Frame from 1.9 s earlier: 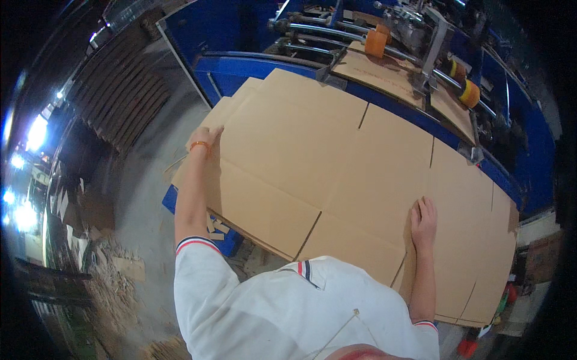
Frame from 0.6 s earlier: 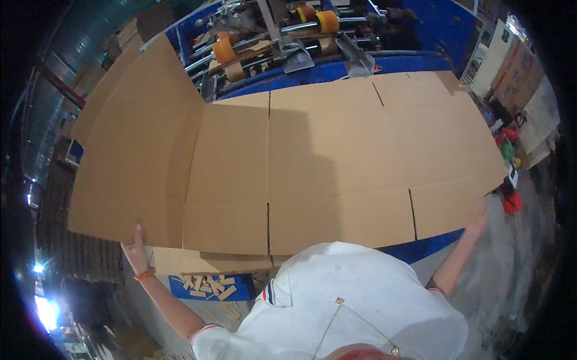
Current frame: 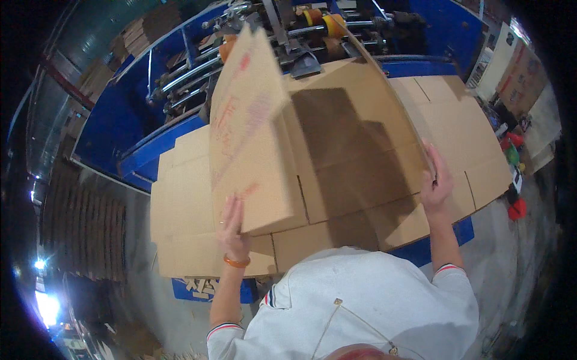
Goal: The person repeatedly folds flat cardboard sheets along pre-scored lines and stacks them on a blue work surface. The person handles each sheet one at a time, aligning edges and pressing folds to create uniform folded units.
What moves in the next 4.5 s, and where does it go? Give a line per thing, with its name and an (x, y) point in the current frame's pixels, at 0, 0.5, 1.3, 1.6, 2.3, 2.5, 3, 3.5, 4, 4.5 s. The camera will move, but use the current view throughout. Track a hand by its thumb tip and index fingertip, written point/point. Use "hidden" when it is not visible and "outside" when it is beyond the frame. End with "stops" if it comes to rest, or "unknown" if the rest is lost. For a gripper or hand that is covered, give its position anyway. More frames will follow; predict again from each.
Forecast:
printed cardboard box sheet: (320, 144) (318, 138) (312, 141) (310, 136) (296, 127) (295, 124) (267, 72) stops
printed cardboard box sheet: (334, 234) (334, 234) (334, 234) (334, 234) (334, 234) (334, 234) (334, 234) (279, 180) (277, 195) (299, 175)
left hand: (239, 222)/(241, 200) (275, 227)/(290, 208) (206, 145)/(206, 158) (206, 146)/(207, 161) (276, 222)/(268, 191) (283, 221)/(279, 188) (232, 157)/(216, 142) (165, 207)/(159, 215) (106, 226)/(113, 210) (135, 252)/(127, 239)
right hand: (424, 166)/(430, 146) (359, 216)/(355, 191) (398, 96)/(394, 104) (398, 100)/(399, 112) (380, 202)/(382, 176) (374, 200)/(376, 169) (366, 131)/(368, 112) (378, 160)/(377, 145) (388, 171)/(392, 158) (487, 214)/(483, 212)

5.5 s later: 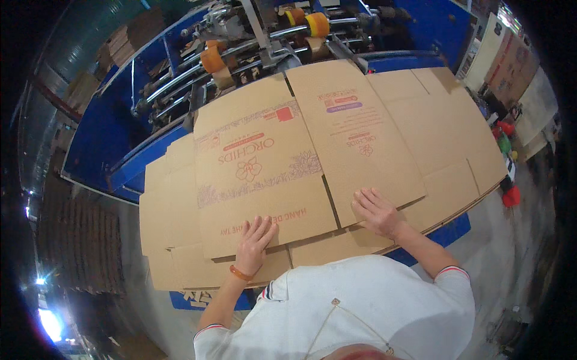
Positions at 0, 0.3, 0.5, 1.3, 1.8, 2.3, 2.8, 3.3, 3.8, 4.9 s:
printed cardboard box sheet: (307, 157) (302, 156) (297, 155) (303, 147) (294, 148) (297, 140) (259, 93) (248, 77) (248, 77) hidden
printed cardboard box sheet: (329, 247) (329, 247) (329, 247) (329, 247) (329, 247) (329, 247) (329, 247) (292, 179) (280, 183) (289, 160)
left hand: (262, 242)/(275, 223) (266, 250)/(276, 227) (226, 192)/(213, 179) (200, 155)/(195, 172) (201, 153)/(193, 165) (279, 245)/(269, 212) (235, 156)/(213, 139) (173, 210)/(169, 220) (124, 206)/(131, 199) (180, 235)/(176, 230)
right hand: (363, 222)/(356, 203) (369, 217)/(363, 196) (407, 118)/(400, 118) (391, 98)/(389, 112) (378, 103)/(388, 107) (367, 223)/(366, 193) (357, 122)/(362, 103) (371, 158)/(371, 143) (380, 186)/(380, 168) (437, 183)/(440, 173)

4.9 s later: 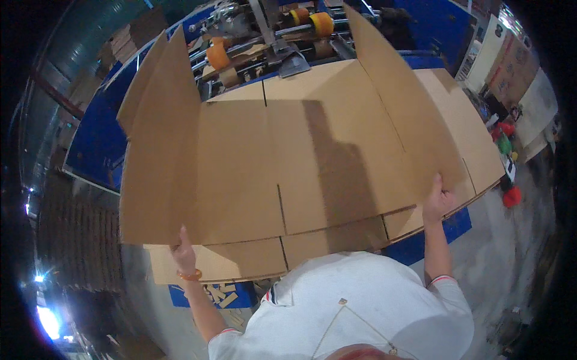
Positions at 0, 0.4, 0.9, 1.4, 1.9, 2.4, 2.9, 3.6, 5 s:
printed cardboard box sheet: (293, 153) (306, 145) (301, 140) (300, 134) (288, 99) (266, 64) (266, 64) (266, 64) hidden
printed cardboard box sheet: (329, 241) (329, 241) (329, 241) (329, 241) (329, 241) (299, 178) (294, 175) (295, 172) (307, 149)
left hand: (181, 230)/(177, 225) (246, 226)/(245, 204) (248, 223)/(260, 202) (247, 214)/(261, 194) (241, 155)/(248, 135) (169, 226)/(163, 231) (151, 215)/(143, 223) (96, 288)/(100, 231) (262, 235)/(277, 213)
right hand: (437, 176)/(440, 167) (391, 183)/(387, 168) (369, 195)/(359, 184) (371, 185)/(358, 175) (344, 120)/(335, 108) (380, 150)/(378, 140) (379, 148)/(378, 139) (396, 187)/(398, 176) (368, 203)/(368, 183)

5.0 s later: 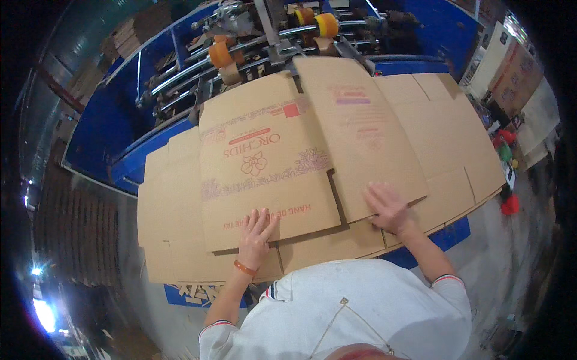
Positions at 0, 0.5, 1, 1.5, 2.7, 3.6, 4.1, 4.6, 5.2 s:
printed cardboard box sheet: (308, 153) (300, 150) (305, 153) (307, 151) (293, 133) (273, 62) (273, 62) (273, 62) hidden
printed cardboard box sheet: (329, 245) (329, 245) (329, 245) (329, 245) (329, 245) (283, 173) (298, 167) (293, 181) (293, 169)
left hand: (260, 237)/(276, 216) (219, 188)/(200, 177) (193, 151)/(203, 165) (198, 150)/(199, 169) (272, 219)/(261, 187) (167, 207)/(160, 215) (144, 201)/(134, 209) (175, 286)/(174, 254) (146, 230)/(143, 227)
right hand: (368, 210)/(369, 190) (403, 129)/(402, 129) (399, 97)/(393, 107) (393, 97)/(395, 108) (346, 195)/(346, 167) (353, 128)/(355, 115) (348, 136)/(350, 126) (408, 198)/(416, 184) (479, 216)/(475, 208)

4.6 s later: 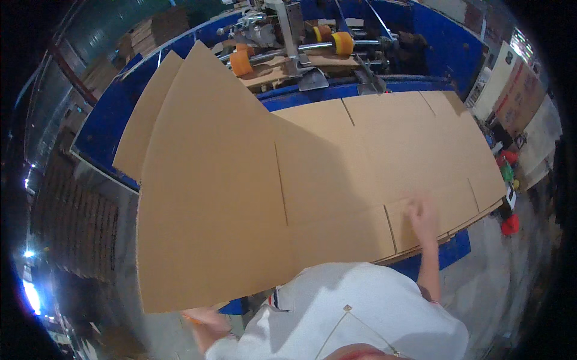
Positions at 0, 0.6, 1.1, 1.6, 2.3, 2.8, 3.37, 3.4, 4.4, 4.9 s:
printed cardboard box sheet: (311, 184) (315, 174) (302, 157) (322, 156) (300, 106) (278, 77) (278, 77) (278, 77) (278, 77) hidden
printed cardboard box sheet: hidden (318, 240) (318, 240) (318, 240) (318, 240) (240, 197) (261, 195) (266, 194) (300, 183) (316, 173)
left hand: (187, 277)/(188, 245) (157, 222)/(154, 219) (194, 220)/(189, 213) (267, 238)/(283, 220) (268, 151)/(271, 133) (152, 214)/(142, 226) (169, 221)/(157, 227) (171, 220)/(159, 226) (205, 276)/(195, 258) (184, 230)/(175, 222)
right hand: (413, 211)/(421, 199) (479, 230)/(476, 224) (427, 193)/(434, 176) (375, 230)/(372, 209) (363, 139)/(364, 120) (395, 160)/(394, 148) (430, 158)/(432, 150) (432, 158)/(434, 151) (457, 209)/(465, 205) (480, 222)/(476, 219)

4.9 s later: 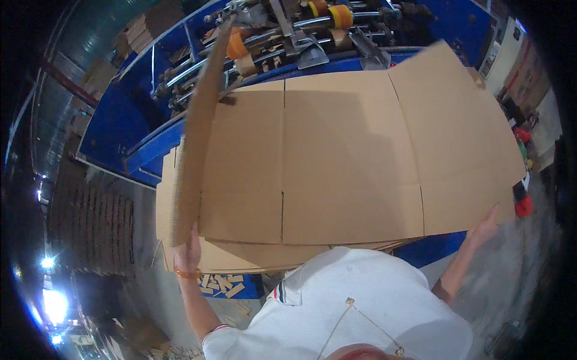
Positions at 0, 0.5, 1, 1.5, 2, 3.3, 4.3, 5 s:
printed cardboard box sheet: (316, 157) (320, 137) (328, 136) (321, 127) (310, 128) (248, 100) (180, 113) (180, 113)
small cardboard scrap strip: hidden hidden hidden hidden hidden (193, 143) (181, 134) (151, 193)
left hand: (188, 223)/(179, 216) (261, 217)/(263, 194) (279, 226)/(294, 208) (274, 218)/(259, 177) (292, 217)/(290, 191) (247, 105)/(241, 102) (189, 134)/(184, 141) (156, 177)/(159, 188)
right hand: (493, 208)/(489, 204) (415, 178)/(420, 158) (375, 220)/(370, 196) (393, 173)/(391, 150) (374, 191)/(370, 165) (367, 86)/(374, 72) (384, 90)/(387, 82) (386, 91)/(389, 87)

